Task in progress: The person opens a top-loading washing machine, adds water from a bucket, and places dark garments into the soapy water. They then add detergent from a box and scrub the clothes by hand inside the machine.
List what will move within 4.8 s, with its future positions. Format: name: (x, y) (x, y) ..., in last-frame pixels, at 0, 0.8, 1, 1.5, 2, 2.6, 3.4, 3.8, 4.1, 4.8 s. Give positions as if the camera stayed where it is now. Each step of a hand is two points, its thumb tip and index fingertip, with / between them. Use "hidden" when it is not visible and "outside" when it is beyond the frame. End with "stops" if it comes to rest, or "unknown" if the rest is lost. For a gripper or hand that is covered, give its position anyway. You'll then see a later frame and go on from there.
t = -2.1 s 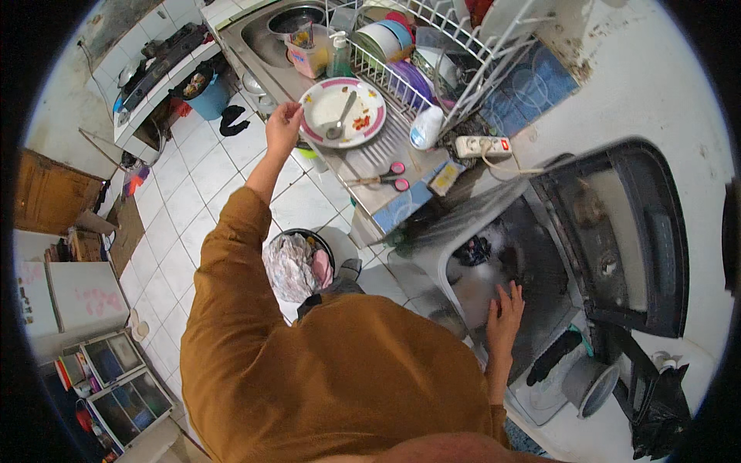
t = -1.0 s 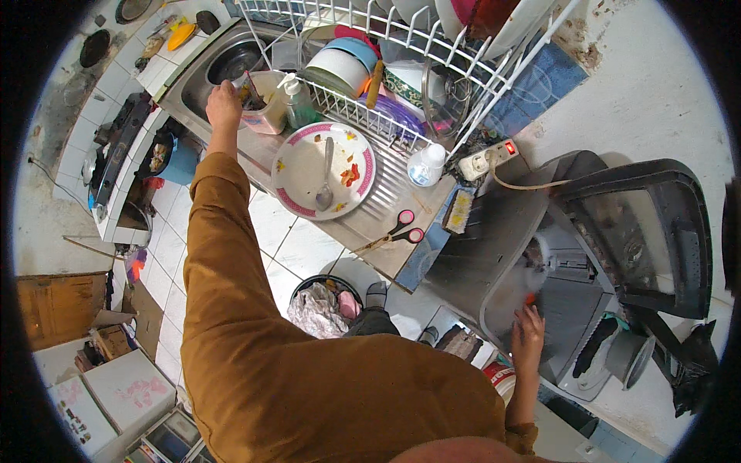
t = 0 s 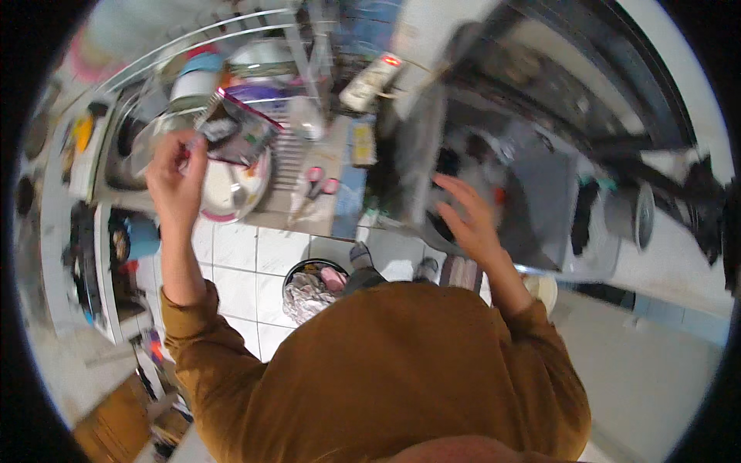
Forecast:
pink and silver detergent sachet: (237, 128) (602, 235) (602, 235) (599, 227) (600, 220) (604, 215) (604, 218) (604, 220) (606, 223) (605, 244)
left hand: (202, 139)/(199, 136) (587, 253)/(586, 239) (590, 253)/(588, 245) (594, 239)/(593, 238) (596, 221)/(596, 221) (595, 207)/(597, 208) (599, 203)/(602, 204) (593, 197)/(597, 200) (598, 212)/(602, 215) (593, 238)/(588, 230)
right hand: (442, 209)/(441, 181) (594, 253)/(593, 248) (597, 253)/(595, 251) (600, 247)/(597, 246) (606, 237)/(604, 239) (610, 231)/(610, 232) (610, 230)/(610, 233) (610, 232)/(609, 234) (610, 238)/(607, 240) (608, 237)/(605, 229)

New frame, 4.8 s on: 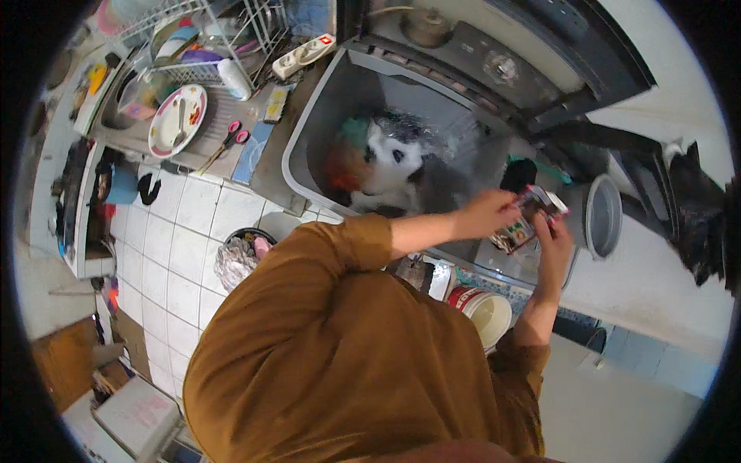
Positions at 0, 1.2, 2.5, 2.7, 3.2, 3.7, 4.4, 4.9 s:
pink and silver detergent sachet: (527, 218) (567, 153) (565, 186) stops
black sock: (516, 178) (516, 178) (506, 206) (492, 214) (500, 219) (493, 234) (497, 212) (491, 246)
left hand: (517, 216)/(512, 209) (359, 182)/(365, 179) (482, 211)/(487, 193) (483, 213)/(471, 191) (496, 231)/(488, 196) (494, 239)/(488, 199) (490, 236)/(479, 199) (487, 235)/(486, 203)
right hand: (539, 217)/(539, 210) (571, 161)/(570, 161) (511, 165)/(523, 159) (500, 168)/(507, 165) (496, 177)/(503, 175) (482, 197)/(484, 193) (483, 174)/(483, 165) (477, 216)/(482, 209)

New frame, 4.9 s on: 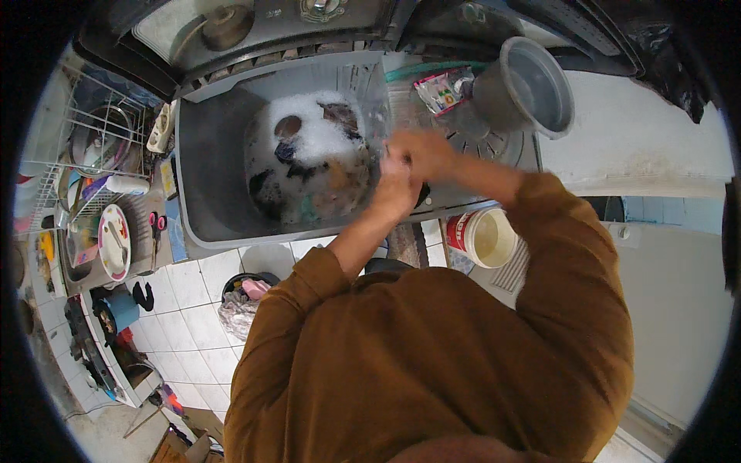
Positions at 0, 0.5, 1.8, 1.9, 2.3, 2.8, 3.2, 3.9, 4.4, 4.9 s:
black sock: (421, 191) (423, 197) (416, 142) (413, 144) (415, 146) (412, 133) (405, 83) (433, 188) (420, 146) (417, 146)
left hand: (422, 176)/(402, 144) (424, 178)/(408, 149) (424, 171)/(400, 147) (424, 170)/(401, 143) (420, 170)/(395, 145) (417, 160)/(381, 140) (383, 139)/(387, 126) (427, 171)/(393, 134) (421, 169)/(400, 134) (420, 171)/(393, 139)
right hand: (391, 166)/(397, 155) (390, 151)/(397, 147) (382, 105)/(388, 104) (385, 112)/(387, 109) (383, 113)/(391, 109) (378, 83)/(389, 91) (403, 135)/(422, 127) (394, 140)/(402, 130) (385, 109)/(395, 103) (376, 110)/(390, 108)

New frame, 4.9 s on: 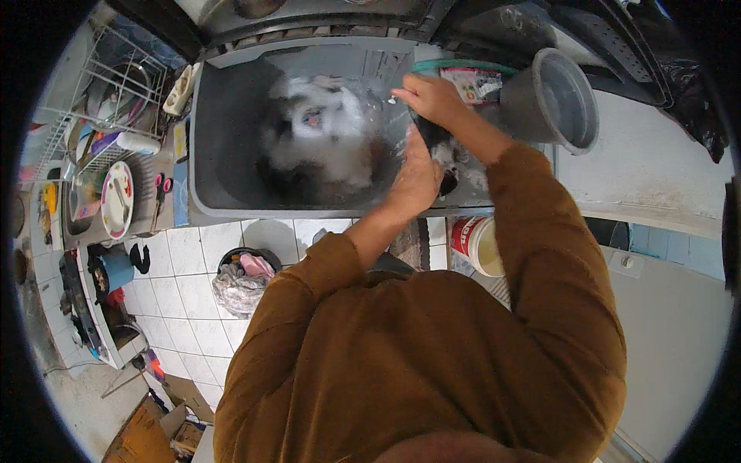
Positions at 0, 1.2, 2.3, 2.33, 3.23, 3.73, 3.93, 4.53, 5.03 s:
black sock: (435, 141) (442, 143) (436, 138) (433, 135) (433, 134) (446, 179) (439, 145) (446, 168) (445, 175)
left hand: (435, 165)/(412, 129) (441, 160)/(415, 128) (434, 166)/(413, 135) (436, 164)/(412, 133) (434, 160)/(414, 133) (433, 163)/(415, 133) (437, 161)/(415, 129) (435, 159)/(423, 134) (434, 168)/(426, 135)
right hand: (399, 98)/(413, 99) (407, 101)/(420, 100) (396, 109)/(408, 105) (391, 88)/(403, 85) (401, 93)/(416, 95) (406, 141)/(417, 142) (401, 96)/(414, 97) (400, 119)/(418, 119) (408, 162)/(420, 159)

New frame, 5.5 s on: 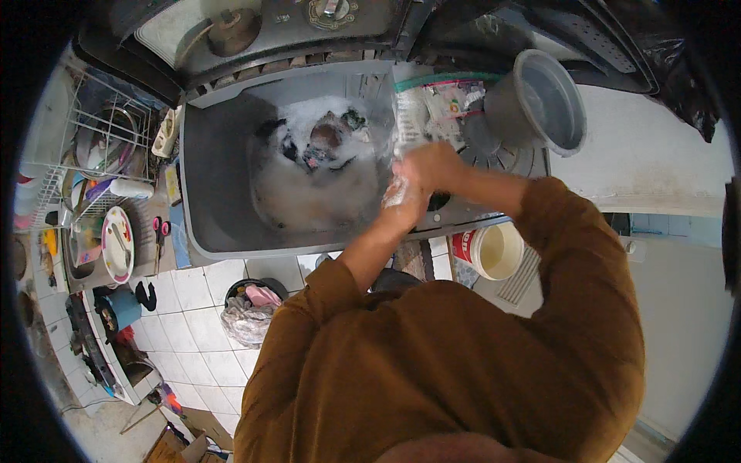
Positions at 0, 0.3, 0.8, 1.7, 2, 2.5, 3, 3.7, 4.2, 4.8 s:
black sock: (438, 200) (435, 194) (436, 195) (438, 197) (436, 194) (421, 148) (417, 152) (430, 158) (483, 140) (513, 138)
black sock: hidden hidden hidden hidden hidden hidden (399, 114) (360, 99) (336, 130) (418, 99)
left hand: (429, 181)/(411, 152) (422, 177)/(406, 152) (429, 182)/(418, 155) (427, 184)/(416, 153) (424, 180)/(411, 151) (422, 156)/(391, 127) (406, 128)/(385, 105) (336, 100)/(335, 92) (317, 97)/(314, 89) (405, 102)/(404, 73)
right hand: (399, 176)/(413, 172) (390, 161)/(403, 158) (392, 176)/(406, 170) (390, 173)/(401, 167) (381, 158)/(391, 155) (395, 86)/(404, 102) (428, 121)/(411, 107) (458, 118)/(431, 93) (520, 120)/(489, 70) (531, 120)/(523, 104)

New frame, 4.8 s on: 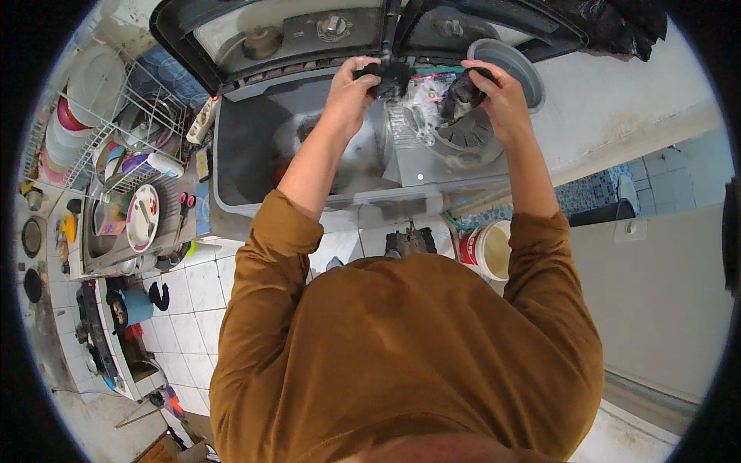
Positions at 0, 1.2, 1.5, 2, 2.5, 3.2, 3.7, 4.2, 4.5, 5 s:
black sock: (463, 95) (418, 137) (409, 142) (415, 142) (422, 151) (425, 146) (424, 147) (422, 163) (416, 141) (425, 157)
left hand: (380, 81)/(378, 62) (433, 165)/(396, 131) (421, 167)/(393, 133) (424, 156)/(393, 133) (423, 152)/(393, 133) (427, 151)/(397, 136) (423, 154)/(403, 133) stops
right hand: (473, 78)/(465, 68) (425, 116)/(439, 110) (395, 112)/(398, 95) (396, 109)/(404, 99) (404, 142)/(404, 133) (387, 111)/(390, 105) (391, 115)/(391, 103) (394, 134)/(396, 127) (381, 98)/(382, 93) (393, 117)/(396, 109)

